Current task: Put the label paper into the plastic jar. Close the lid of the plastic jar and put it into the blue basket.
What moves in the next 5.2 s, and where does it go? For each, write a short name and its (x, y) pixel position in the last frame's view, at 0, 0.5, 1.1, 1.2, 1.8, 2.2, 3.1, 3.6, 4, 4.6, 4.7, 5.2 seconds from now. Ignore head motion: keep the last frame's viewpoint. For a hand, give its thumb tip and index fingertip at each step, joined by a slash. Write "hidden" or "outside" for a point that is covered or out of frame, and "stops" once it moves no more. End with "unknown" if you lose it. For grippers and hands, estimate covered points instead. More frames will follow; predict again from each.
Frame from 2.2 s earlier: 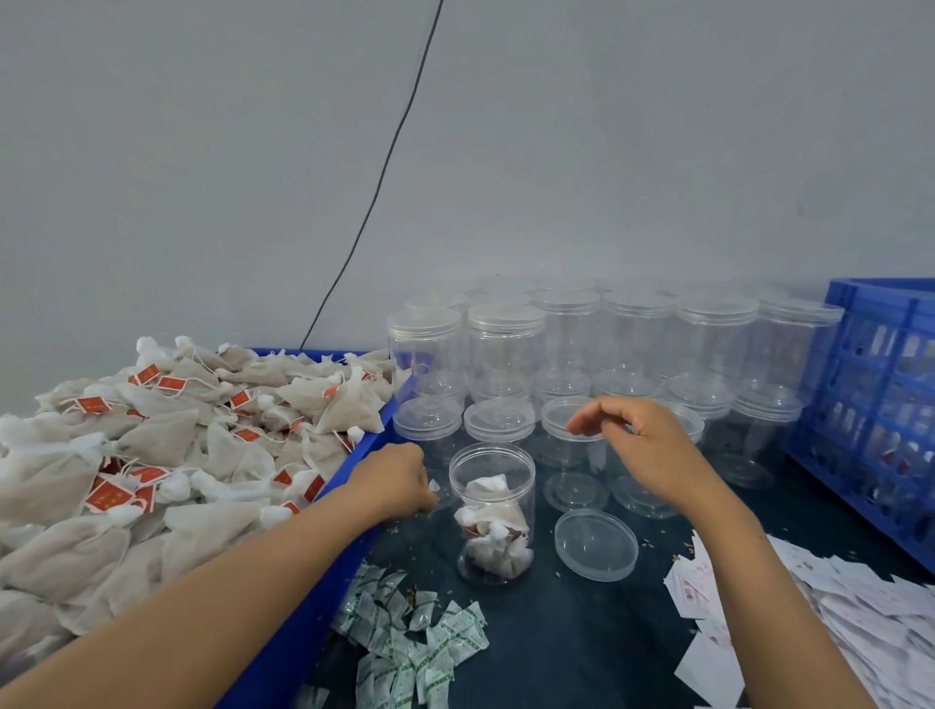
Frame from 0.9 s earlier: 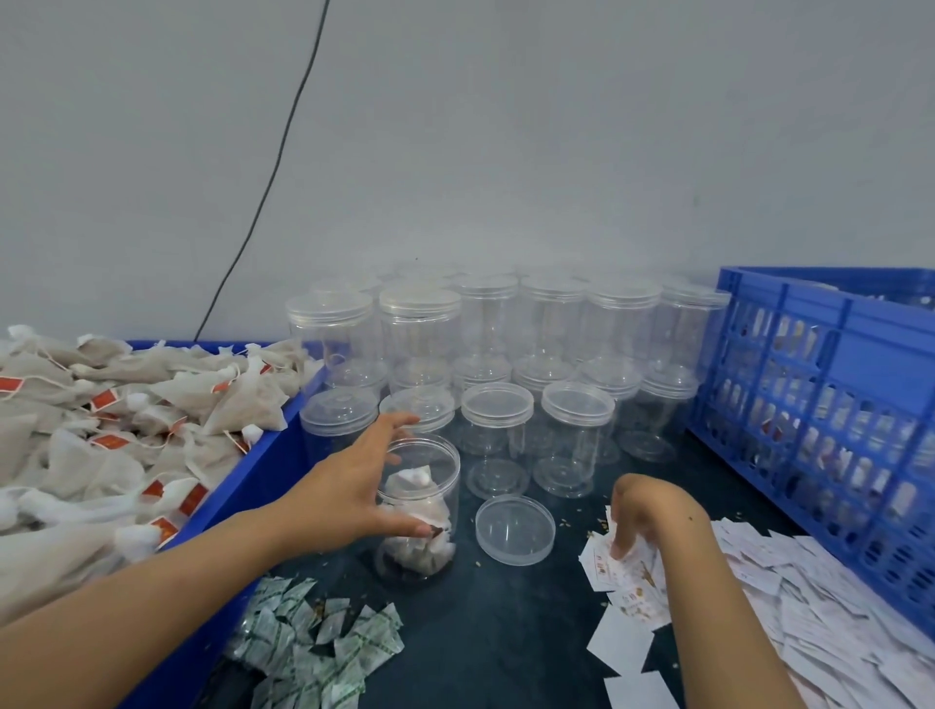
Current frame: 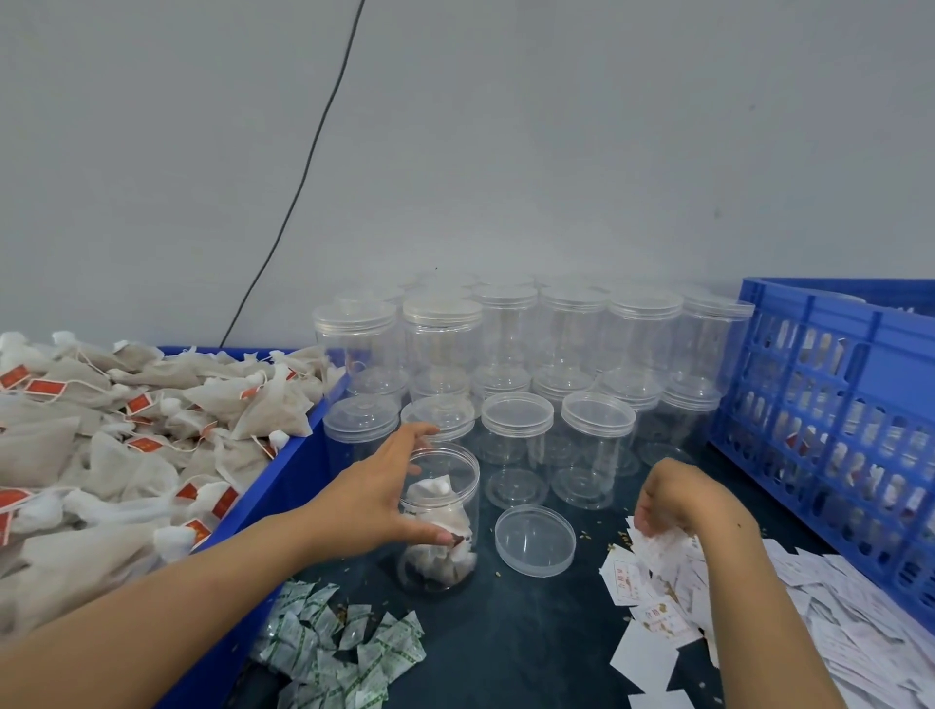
clear plastic jar with tea bags: (438, 520) (448, 526) (447, 532) (446, 532) (447, 532) (446, 525) (450, 519) (440, 524) (432, 498) (443, 427) (442, 427) (459, 449)
clear round plastic lid: (535, 541) (535, 541) (535, 541) (535, 541) (535, 541) (535, 541) (521, 487) (457, 470) (444, 451) (482, 395) (481, 395) (506, 393)
white label paper with red print: (657, 548) (443, 455) (455, 506) (454, 509) (454, 512) (446, 495) (453, 494) (452, 489) hidden hidden hidden (509, 437)
left hand: (460, 543)/(447, 428) (464, 552)/(456, 414) (468, 558)/(467, 415) (469, 557)/(468, 416) (468, 556)/(467, 416) (461, 551)/(449, 431) (464, 549)/(447, 439) (471, 540)/(452, 433) (472, 523)/(437, 400) (442, 500)/(427, 413) (440, 499)/(430, 416) (430, 451)/(460, 459)
right hand: (645, 526)/(641, 515) (462, 452)/(453, 445) (454, 482)/(429, 475) (452, 487)/(432, 476) (461, 486)/(437, 493) (534, 450)/(528, 455) (523, 526)/(504, 420) (440, 499)/(420, 400) (408, 482)/(415, 399) (470, 379)/(458, 330) (472, 372)/(457, 330) (508, 378)/(474, 337)

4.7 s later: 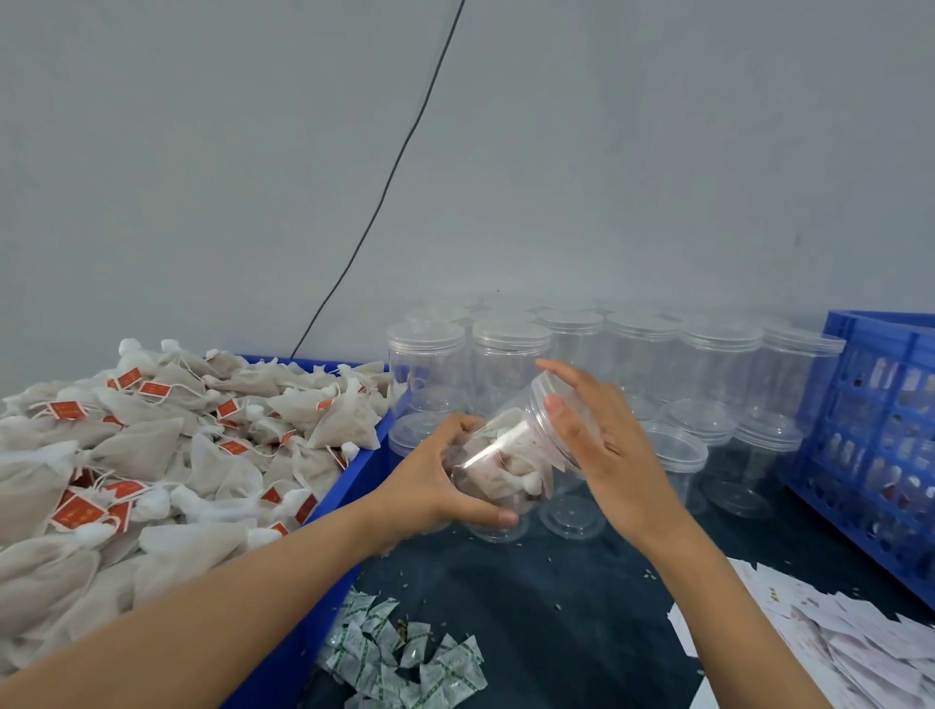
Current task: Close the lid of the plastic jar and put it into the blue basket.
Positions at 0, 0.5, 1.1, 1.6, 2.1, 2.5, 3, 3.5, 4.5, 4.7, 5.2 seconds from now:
clear plastic jar with tea bags: (511, 450) (532, 475) (540, 471) (536, 463) (535, 470) (529, 454) (522, 458) (524, 462) (799, 344) outside outside
clear round plastic lid: (564, 422) (596, 421) (602, 412) (606, 407) (603, 425) (597, 415) (589, 416) (600, 418) outside outside outside
white label paper with red print: hidden (588, 466) (589, 452) (588, 448) (586, 456) (573, 442) (571, 451) (577, 457) hidden hidden hidden
left hand: (508, 523)/(498, 438) (511, 476)/(530, 485) (528, 479)/(537, 454) (521, 480)/(527, 442) (525, 507)/(511, 446) (511, 471)/(510, 437) (515, 449)/(517, 444) (503, 450)/(505, 430) (830, 344)/(797, 223) outside outside
right hand: (554, 399)/(535, 356) (591, 407)/(553, 364) (576, 392)/(552, 356) (569, 397)/(554, 355) (561, 391)/(544, 372) (574, 403)/(562, 371) (568, 397)/(554, 368) (576, 394)/(562, 374) (820, 278)/(815, 253) outside outside

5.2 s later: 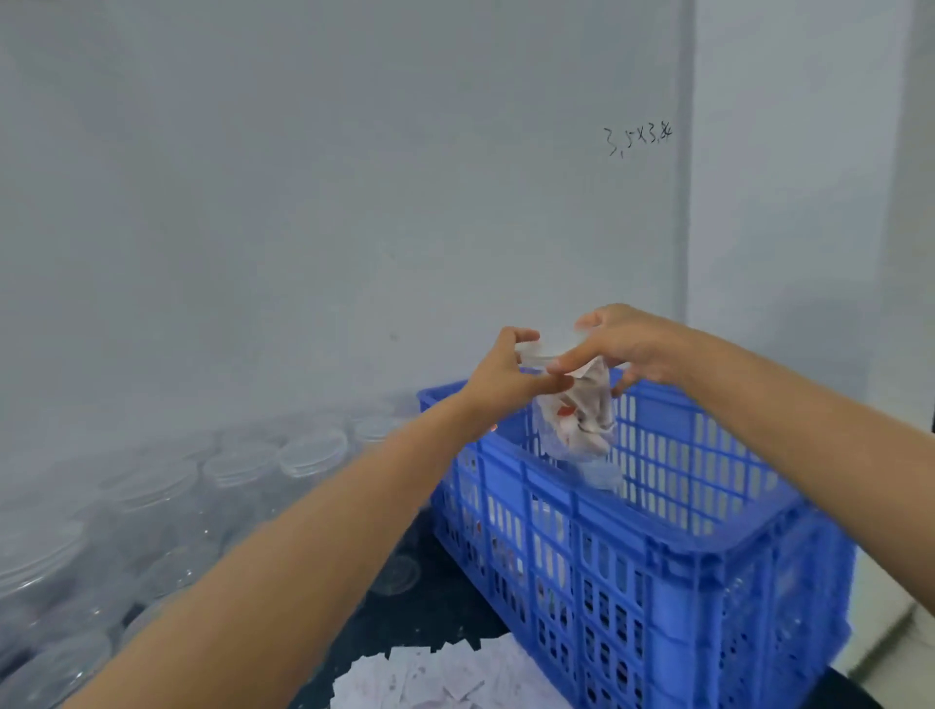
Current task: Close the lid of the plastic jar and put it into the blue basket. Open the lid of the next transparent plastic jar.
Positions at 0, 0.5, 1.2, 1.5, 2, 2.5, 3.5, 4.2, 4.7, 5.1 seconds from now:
clear plastic jar with tea bags: (573, 406) (597, 482) hidden hidden hidden hidden hidden hidden hidden hidden
clear plastic jar: (284, 633) (284, 633) (284, 633) (284, 633) (284, 633) (283, 629) outside outside outside outside
clear round plastic lid: (276, 589) (276, 589) (276, 589) (276, 589) (276, 589) (274, 581) (55, 693) outside outside outside
left hand: (573, 386)/(540, 346) (549, 471)/(556, 487) (576, 475)/(587, 479) (496, 399)/(524, 395) (261, 554)/(262, 535) (305, 593)/(249, 562) outside/(20, 693) outside outside outside
right hand: (550, 379)/(567, 349) (600, 528)/(576, 495) (600, 532)/(607, 544) (520, 408)/(511, 410) (339, 524)/(328, 520) (297, 578)/(290, 571) outside/(95, 628) outside outside outside

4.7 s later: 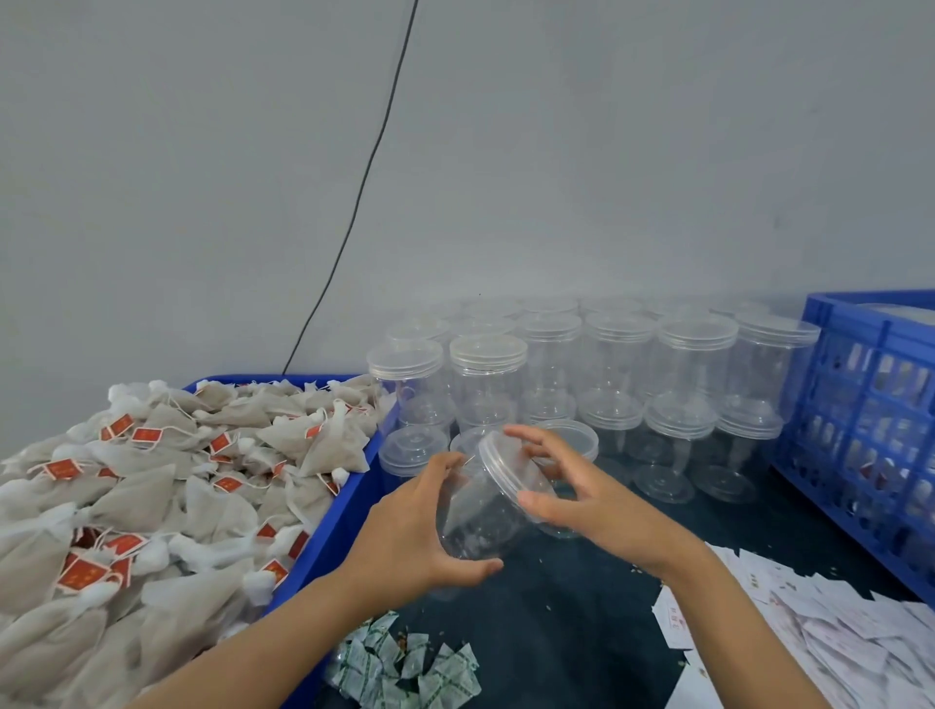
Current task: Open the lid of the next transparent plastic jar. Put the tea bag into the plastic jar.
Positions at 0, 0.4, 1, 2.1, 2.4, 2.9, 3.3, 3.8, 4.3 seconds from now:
clear plastic jar: (484, 507) (495, 520) (505, 533) (504, 565) (505, 555) (488, 551) (495, 563) (490, 557) (479, 550)
clear round plastic lid: (517, 477) (533, 502) (543, 518) (543, 547) (557, 520) (591, 542) (591, 575) (589, 582) (589, 582)
left hand: (509, 571)/(476, 456) (511, 587)/(490, 466) (510, 601)/(497, 479) (492, 629)/(508, 527) (486, 603)/(510, 542) (508, 589)/(488, 507) (504, 613)/(495, 479) (466, 579)/(465, 490) (202, 442)/(215, 415)
right hand: (510, 498)/(503, 427) (517, 527)/(516, 434) (517, 510)/(516, 437) (566, 606)/(498, 503) (568, 582)/(515, 475) (574, 581)/(584, 513) (591, 613)/(594, 553) (516, 527)/(524, 508) (458, 491)/(451, 492)

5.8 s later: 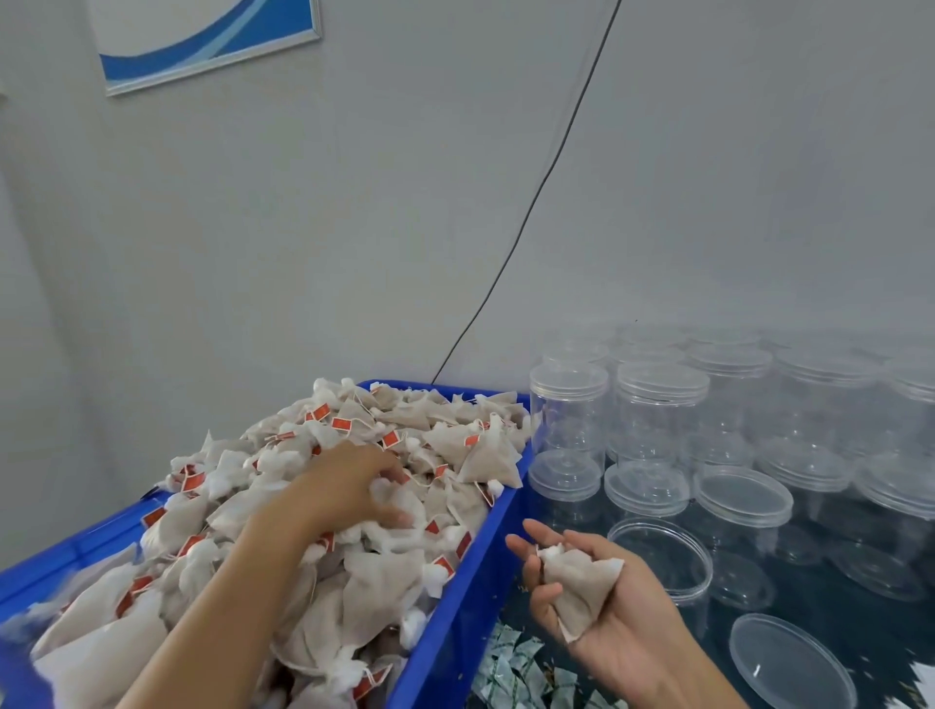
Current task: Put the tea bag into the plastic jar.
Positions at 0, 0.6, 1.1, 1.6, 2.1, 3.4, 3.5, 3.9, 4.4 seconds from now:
tea bag with red tag: (581, 588) (557, 580) (570, 600) (570, 599) (570, 597) (603, 568) (608, 566) (738, 526) (799, 545)
tea bag with red tag: (394, 509) (477, 472) (560, 527) (554, 531) (554, 533) (618, 507) (625, 504) (760, 469) (801, 478)
tea bag with red tag: hidden hidden (441, 542) (446, 538) (403, 528) (566, 530) (571, 526) (701, 481) (750, 505)
tea bag with red tag: (380, 585) (380, 585) (380, 585) (380, 585) (380, 585) (393, 578) (411, 542) (570, 486) (664, 559)
left hand: (413, 513)/(412, 480) (493, 462)/(492, 470) (441, 555)/(454, 525) (463, 537)/(451, 535) (417, 532)/(402, 526) (412, 567)/(402, 551) (425, 522)/(410, 515) (569, 489)/(566, 484) (670, 535)/(643, 544)
right hand: (550, 541)/(514, 524) (547, 503)/(502, 502) (532, 551)/(531, 534) (537, 531)/(523, 529) (546, 527)/(524, 534) (575, 513)/(566, 490) (584, 510)/(575, 484) (716, 464)/(701, 449) (751, 484)/(730, 463)

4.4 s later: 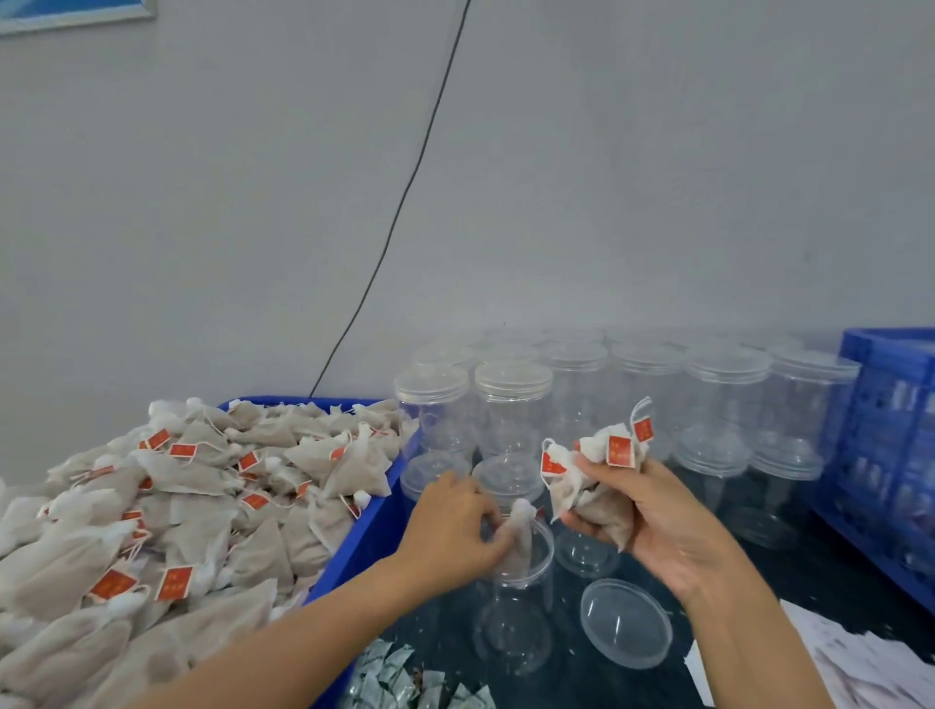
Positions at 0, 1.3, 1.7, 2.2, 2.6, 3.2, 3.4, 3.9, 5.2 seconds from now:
tea bag with red tag: (609, 513) (580, 545) (577, 547) (602, 527) (600, 527) (581, 528) (569, 512) (522, 509) (503, 573)
tea bag with red tag: (606, 455) (560, 482) (546, 482) (568, 467) (564, 464) (504, 520) (502, 592) stops
tea bag with red tag: (564, 484) (533, 514) (528, 531) (497, 517) (487, 620) stops
tea bag with red tag: (514, 544) (521, 633) stops
left hand: (522, 521)/(500, 533) (518, 484)/(532, 467) (521, 495)/(515, 501) (488, 502)/(484, 485) (508, 520)/(529, 531) (505, 489)/(493, 481) (519, 503)/(519, 510) (518, 506)/(502, 465) (448, 533)/(466, 539)
right hand: (570, 465)/(561, 448) (527, 494)/(525, 491) (533, 494)/(520, 495) (582, 461)/(561, 466) (573, 461)/(554, 467) (559, 490)/(542, 477) (576, 498)/(549, 464) (519, 507)/(522, 480) (525, 529)/(477, 533)

